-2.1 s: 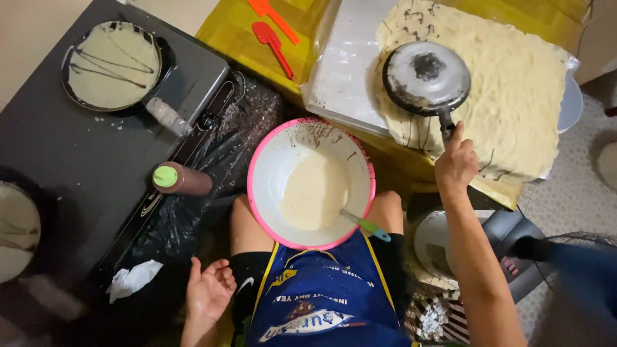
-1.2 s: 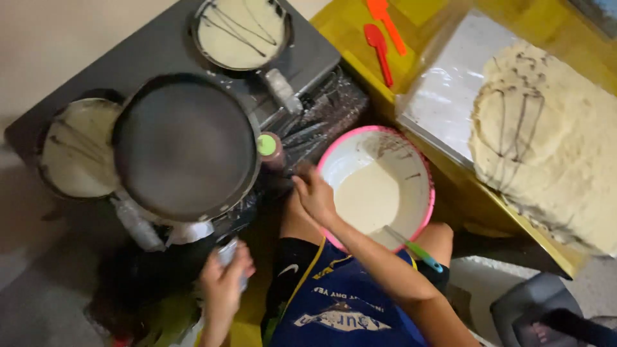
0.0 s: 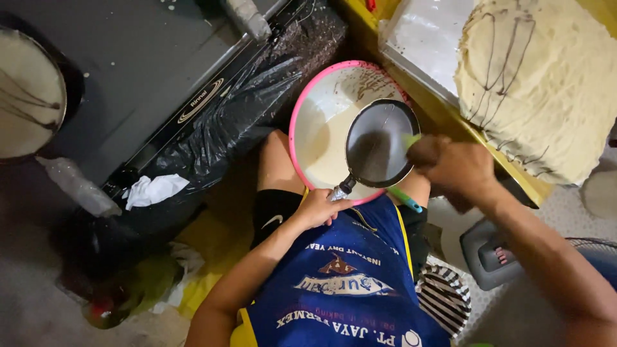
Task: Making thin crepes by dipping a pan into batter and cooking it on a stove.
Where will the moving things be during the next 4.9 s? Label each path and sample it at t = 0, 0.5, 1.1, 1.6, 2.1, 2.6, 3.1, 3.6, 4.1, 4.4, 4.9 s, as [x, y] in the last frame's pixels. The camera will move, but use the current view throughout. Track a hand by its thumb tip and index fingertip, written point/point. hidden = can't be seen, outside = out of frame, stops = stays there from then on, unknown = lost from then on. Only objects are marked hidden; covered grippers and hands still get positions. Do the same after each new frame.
small black frying pan with wrapped handle: [383, 143] [288, 87] [280, 97] [345, 128] [353, 127] [342, 101] [359, 98] [379, 140] [361, 128] [375, 135] [365, 134]
chocolate squeeze bottle with green cap: [436, 166] [387, 105] [235, 92] stops
metal ladle with green handle: [397, 196] [397, 196] [394, 193] [391, 162] [405, 167] [415, 125] [410, 140] [415, 141] [427, 150] [391, 181] [385, 182]
left hand: [352, 204]/[339, 209] [293, 186]/[289, 192] [284, 211]/[270, 210] [315, 182]/[296, 186] [323, 159]/[305, 162] [312, 143]/[305, 158] [339, 179]/[335, 185] [349, 175]/[332, 183] [322, 181]/[306, 184] [314, 178]/[301, 173] [309, 177]/[302, 177]
right hand: [415, 177]/[441, 162] [371, 118]/[396, 86] [356, 164]/[358, 161] [423, 181]/[423, 180] [446, 204]/[450, 189] [445, 176]/[452, 152] [451, 194]/[454, 170] [437, 191]/[444, 175] [445, 204]/[451, 190] [408, 206]/[409, 195] [396, 196]/[408, 191]

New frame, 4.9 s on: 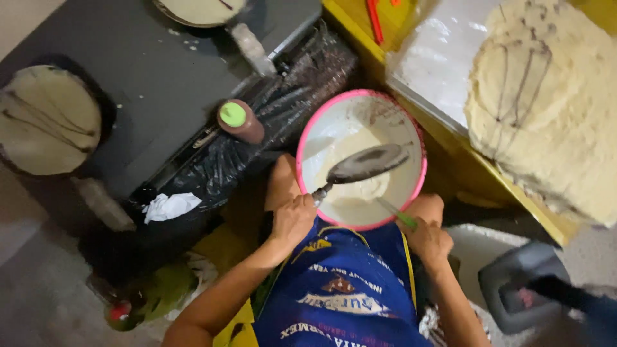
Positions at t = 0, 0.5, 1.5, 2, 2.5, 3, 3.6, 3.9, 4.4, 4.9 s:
small black frying pan with wrapped handle: [368, 163] [344, 151] [207, 7] stops
small black frying pan with wrapped handle: [201, 10] [201, 10] [482, 111] [535, 99] [395, 55] [96, 141] [390, 172] [405, 177] [354, 131] [126, 111]
chocolate squeeze bottle with green cap: [241, 121] [241, 121] [241, 121] [241, 121] [241, 121] [227, 139] [429, 211] [438, 223] [439, 152] [364, 141]
metal ladle with green handle: [393, 210] [397, 214] [403, 222] stops
left hand: [314, 204]/[307, 204] [323, 203]/[310, 209] [247, 87]/[276, 93] [349, 196]/[357, 210] [394, 200]/[377, 165] [181, 250]/[182, 243] [347, 229]/[333, 236] [361, 231]/[347, 236] [323, 211]/[315, 217] [219, 241]/[217, 232]
right hand: [406, 224]/[419, 219] [283, 54]/[284, 53] [487, 202]/[484, 200] [521, 181]/[547, 160] [402, 165]/[400, 184] [220, 166]/[241, 119] [410, 222]/[438, 201] [422, 225]/[448, 212] [415, 158]/[447, 147] [258, 160]/[278, 117]

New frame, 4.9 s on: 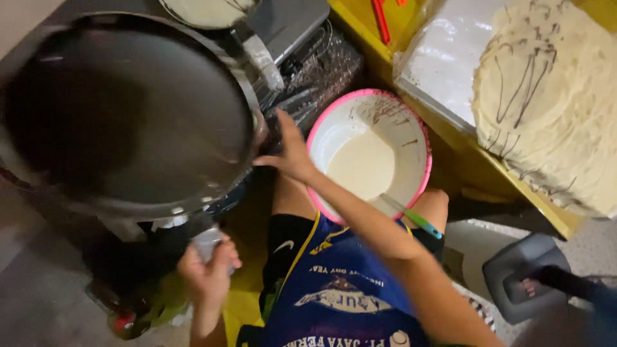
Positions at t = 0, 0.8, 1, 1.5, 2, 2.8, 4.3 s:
small black frying pan with wrapped handle: [130, 116] [358, 135] [362, 139] [357, 124] [358, 128] [386, 163] [378, 139]
chocolate squeeze bottle with green cap: [378, 141] [253, 129] stops
metal ladle with green handle: [405, 212] [426, 183] [426, 188] [414, 160] [417, 150] [419, 170] [400, 197]
left hand: [229, 243]/[226, 235] [325, 198]/[305, 203] [322, 190]/[304, 187] [328, 170]/[319, 179] [336, 200]/[337, 211] [362, 192]/[346, 199] [321, 193]/[309, 186]
right hand: [264, 159]/[283, 114] [462, 204]/[459, 204] [474, 216]/[473, 201] [461, 203]/[457, 180] [473, 201]/[466, 176] [455, 217]/[457, 196] [425, 224]/[422, 212]

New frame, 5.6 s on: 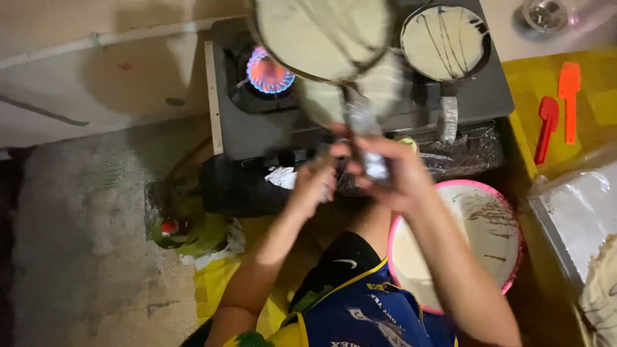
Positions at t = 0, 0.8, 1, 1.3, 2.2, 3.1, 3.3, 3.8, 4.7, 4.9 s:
small black frying pan with wrapped handle: [349, 96] [318, 88] stops
small black frying pan with wrapped handle: [323, 29] outside outside outside [320, 125] [501, 274] [498, 268] [423, 149] [470, 234] [468, 236]
chocolate squeeze bottle with green cap: [409, 147] [409, 147] [409, 147] [409, 147] [400, 152] [525, 332] [548, 330] [497, 221] [402, 162] [402, 162]
metal ladle with green handle: hidden [491, 321] [491, 321] [491, 321] [491, 321] [491, 321] [491, 321] [491, 321] [455, 286] [484, 296]
left hand: [336, 164]/[333, 172] [278, 188]/[304, 210] [323, 207]/[338, 231] [343, 215]/[351, 236] [313, 228]/[304, 225] [436, 299]/[414, 298] [434, 297]/[414, 297] [384, 238]/[379, 240] [411, 270]/[389, 269] [409, 261]/[387, 254]
right hand: [360, 139]/[343, 132] outside outside outside [371, 169]/[419, 142] [503, 324]/[530, 319] [511, 322]/[546, 328] [473, 228]/[502, 212] [481, 315]/[487, 309] [519, 345]/[514, 342]

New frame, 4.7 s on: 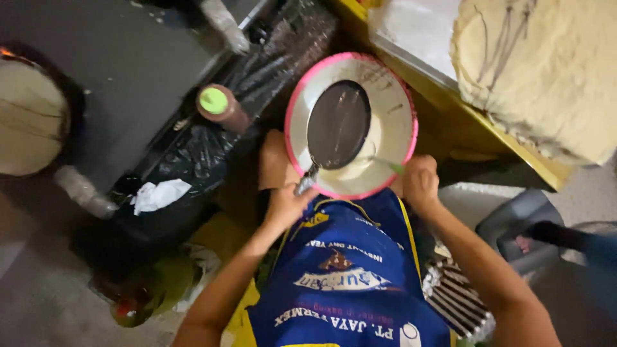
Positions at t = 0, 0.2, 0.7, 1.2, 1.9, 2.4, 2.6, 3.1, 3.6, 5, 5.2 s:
small black frying pan with wrapped handle: outside outside outside outside outside outside outside outside outside [480, 82] [570, 46]
small black frying pan with wrapped handle: [338, 124] [342, 126] [347, 114] [331, 102] [376, 126] [381, 127] [387, 128] [361, 125] [350, 122] outside outside
metal ladle with green handle: [384, 163] [404, 157] [394, 143] [397, 112] [404, 124] [426, 133] [417, 128] [387, 172] [382, 183] [397, 183] [397, 183]
left hand: [316, 192]/[302, 203] [311, 184]/[293, 191] [312, 163]/[302, 174] [301, 153]/[302, 173] [345, 159]/[335, 175] [337, 185]/[323, 196] [339, 184]/[329, 195] [302, 177]/[289, 176] [296, 166]/[294, 168] [222, 66]/[267, 64] [301, 142]/[332, 156]
right hand: [411, 172]/[413, 164] [443, 177]/[439, 177] [444, 190]/[448, 167] [444, 164]/[447, 139] [443, 182]/[449, 158] [453, 193]/[460, 172] [449, 189]/[458, 169] [411, 198]/[413, 187] [416, 168]/[420, 172] [484, 178]/[472, 187] [494, 168]/[513, 148]

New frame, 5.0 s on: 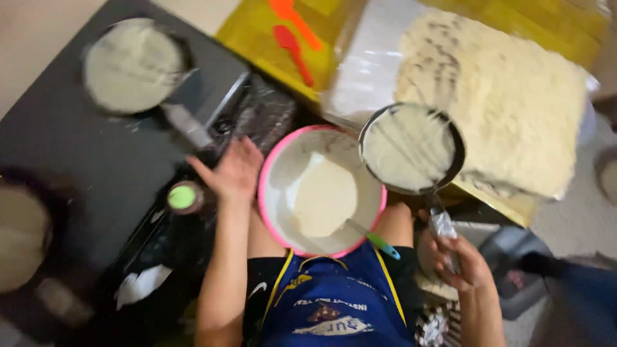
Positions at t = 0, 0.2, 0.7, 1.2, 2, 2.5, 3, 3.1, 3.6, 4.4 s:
small black frying pan with wrapped handle: [412, 147] [484, 104] [455, 95] [176, 151] [306, 186] [354, 195] [228, 160] [133, 172] [229, 171] [308, 177]
chocolate squeeze bottle with green cap: [185, 199] [185, 199] [185, 199] [262, 198] [369, 197] [405, 218] [342, 159] [278, 165] [203, 171] [203, 171]
metal ladle with green handle: [368, 235] [368, 235] [368, 235] [368, 235] [368, 235] [368, 235] [368, 235] [369, 233] [372, 224] [377, 209]
left hand: [192, 159]/[234, 148] [276, 207]/[307, 217] [310, 215]/[321, 222] [272, 254]/[257, 228] [294, 259]/[288, 271] [335, 260]/[325, 265] [258, 253]/[253, 260] [214, 262]/[210, 266] [254, 273]/[244, 275] [281, 227]/[267, 229]
right hand: [441, 226]/[433, 236] [456, 209]/[469, 189] [458, 187]/[478, 162] [270, 228]/[256, 237] [349, 221]/[372, 183] [384, 237]/[404, 208] [315, 175]/[342, 146] [261, 185]/[278, 152] [318, 213]/[326, 196] [426, 227]/[429, 217]

